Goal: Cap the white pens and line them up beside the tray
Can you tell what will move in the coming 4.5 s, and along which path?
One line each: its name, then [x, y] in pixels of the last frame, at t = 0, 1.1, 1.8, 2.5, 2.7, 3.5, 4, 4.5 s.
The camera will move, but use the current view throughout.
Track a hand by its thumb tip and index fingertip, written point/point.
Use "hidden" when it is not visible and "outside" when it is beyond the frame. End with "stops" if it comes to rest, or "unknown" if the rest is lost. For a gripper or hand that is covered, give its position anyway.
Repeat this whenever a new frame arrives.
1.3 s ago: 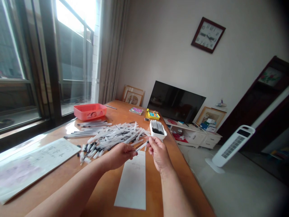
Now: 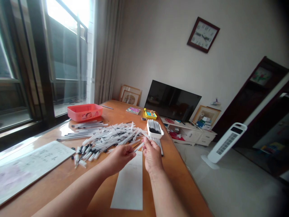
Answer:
white pen: [139, 147] [139, 145] [128, 140] [132, 152] [138, 150] [136, 147] [128, 139] [123, 143]
left hand: [138, 154]/[134, 158] [137, 151]/[134, 156] [131, 143]/[131, 147] [128, 148]/[128, 152] [109, 143]/[109, 144] [119, 146]/[121, 144] [117, 137]/[116, 135] [117, 135]/[115, 133]
right hand: [146, 138]/[143, 142] [146, 138]/[140, 143] [145, 142]/[143, 144] [142, 141]/[142, 142] [147, 140]/[148, 142] [149, 139]/[149, 141] [143, 141]/[144, 140] [130, 146]/[130, 143]

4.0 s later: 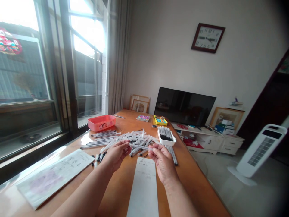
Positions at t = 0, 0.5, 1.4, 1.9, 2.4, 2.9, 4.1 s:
white pen: [140, 146] [135, 150] [137, 150] [137, 150] [146, 148] [153, 147] [155, 154]
left hand: [130, 145]/[128, 142] [129, 142]/[127, 141] [135, 143]/[134, 143] [127, 141]/[125, 140] [136, 146]/[133, 146] [146, 152]/[142, 156] [149, 157]/[145, 162]
right hand: [154, 148]/[155, 147] [142, 153]/[142, 150] [139, 156]/[137, 153] [153, 147]/[148, 150] [152, 149]/[152, 148] [147, 150]/[145, 150] [167, 144]/[166, 147]

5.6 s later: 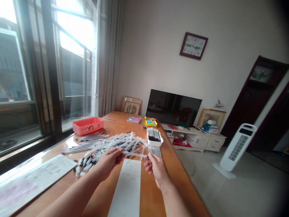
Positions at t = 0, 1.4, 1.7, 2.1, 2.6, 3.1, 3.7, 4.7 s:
white pen: [135, 155] [165, 150] [164, 154] [163, 156] [162, 155] [162, 155] hidden hidden
left hand: [123, 149]/[125, 152] [122, 147]/[122, 147] [120, 146]/[120, 146] [118, 145]/[118, 145] [114, 143]/[114, 143] [102, 140]/[102, 140] [105, 157]/[106, 155] [125, 165]/[127, 167]
right hand: [149, 152]/[145, 159] [170, 157]/[168, 159] [167, 161]/[167, 163] [166, 162]/[165, 162] [167, 162]/[165, 159] [164, 159]/[165, 156] [161, 158]/[159, 157] [141, 165]/[137, 158]

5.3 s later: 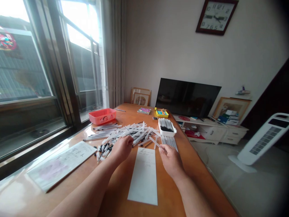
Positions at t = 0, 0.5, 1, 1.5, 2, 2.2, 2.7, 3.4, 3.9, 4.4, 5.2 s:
white pen: [154, 142] [161, 139] [167, 142] [162, 144] [159, 149] [158, 149] [153, 152] [150, 150] [152, 146] [153, 148] [149, 149]
left hand: [132, 143]/[133, 144] [142, 149]/[142, 153] [135, 150]/[135, 152] [131, 144]/[132, 145] [132, 142]/[131, 142] [132, 142]/[131, 143] [137, 145]/[137, 146] [142, 148]/[144, 135] [127, 141]/[130, 139] [132, 146]/[133, 148] [140, 141]/[137, 141]
right hand: [162, 149]/[159, 148] [166, 146]/[163, 146] [169, 145]/[166, 146] [170, 149]/[166, 147] [167, 152]/[164, 151] [166, 153]/[163, 151] [158, 156]/[155, 154] [155, 157]/[153, 156] [157, 154]/[155, 154] [157, 154]/[155, 154] [155, 156]/[151, 155]

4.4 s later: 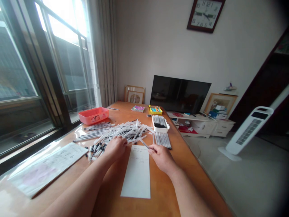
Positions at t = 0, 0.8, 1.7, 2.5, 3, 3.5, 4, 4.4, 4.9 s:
left hand: [125, 144]/[127, 147] [132, 139]/[130, 139] [135, 141]/[133, 141] [132, 137]/[133, 139] [133, 137]/[133, 141] [133, 137]/[132, 144] [134, 139]/[134, 141] stops

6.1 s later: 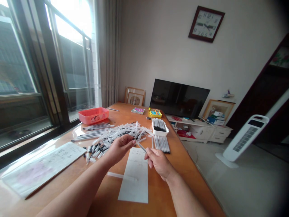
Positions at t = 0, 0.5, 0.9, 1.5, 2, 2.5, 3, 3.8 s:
white pen: [142, 148] [141, 149] [142, 159] [152, 150] [153, 150] [153, 149] [152, 145] [152, 145]
left hand: [136, 141]/[135, 144] [133, 140]/[133, 143] [136, 142]/[136, 148] [117, 139]/[118, 140] [124, 146]/[128, 146] [125, 146]/[124, 148] [139, 150]/[139, 152] [140, 151]/[140, 155]
right hand: [148, 147]/[146, 159] [145, 152]/[145, 158] [140, 157]/[141, 163] [151, 146]/[151, 152] [152, 145]/[152, 152] [153, 145]/[153, 151] [155, 143]/[155, 144] [153, 144]/[152, 145]

